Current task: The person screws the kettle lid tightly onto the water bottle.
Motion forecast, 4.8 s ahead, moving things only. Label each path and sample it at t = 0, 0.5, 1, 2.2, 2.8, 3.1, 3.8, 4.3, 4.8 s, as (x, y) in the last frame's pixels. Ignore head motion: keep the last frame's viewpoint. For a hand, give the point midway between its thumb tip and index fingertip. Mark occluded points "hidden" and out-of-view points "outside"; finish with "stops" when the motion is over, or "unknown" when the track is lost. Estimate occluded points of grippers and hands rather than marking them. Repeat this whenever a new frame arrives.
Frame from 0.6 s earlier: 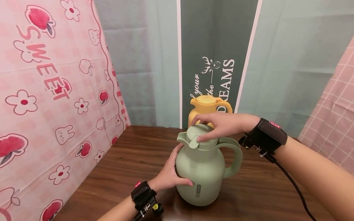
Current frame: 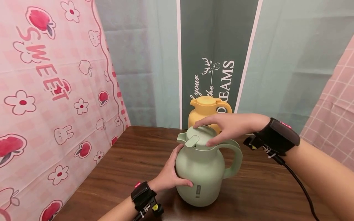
right hand: (204, 137) (205, 140) (203, 143) (203, 134) (200, 142) (199, 143) (210, 142) (208, 141) (210, 143)

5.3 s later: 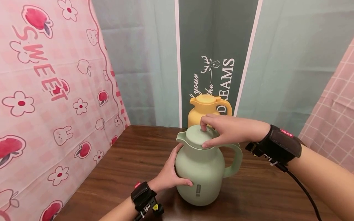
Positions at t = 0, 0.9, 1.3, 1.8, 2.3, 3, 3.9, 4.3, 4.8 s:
right hand: (209, 142) (197, 136) (197, 135) (194, 133) (193, 131) (196, 133) (193, 133) (194, 134) (198, 133)

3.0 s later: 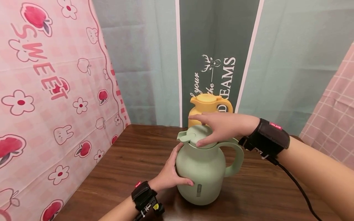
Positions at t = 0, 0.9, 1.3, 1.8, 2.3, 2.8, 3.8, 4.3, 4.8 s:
right hand: (197, 133) (194, 133) (195, 134) (198, 133) (201, 141) (197, 141) (197, 140) (195, 139) (194, 138)

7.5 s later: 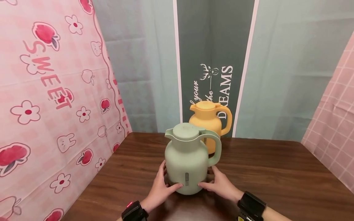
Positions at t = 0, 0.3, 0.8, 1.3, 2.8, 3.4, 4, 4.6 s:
green thermos jug: (187, 163) (181, 155) (173, 147) (168, 140) (164, 131) (164, 129) stops
green thermos lid: (186, 130) (179, 125) (172, 118) (166, 114) (162, 106) stops
left hand: (176, 172) (171, 165) (165, 162) (162, 159) unknown
right hand: (207, 174) (201, 171) (191, 167) (184, 162) (175, 150) (175, 152) (176, 153) (185, 153)

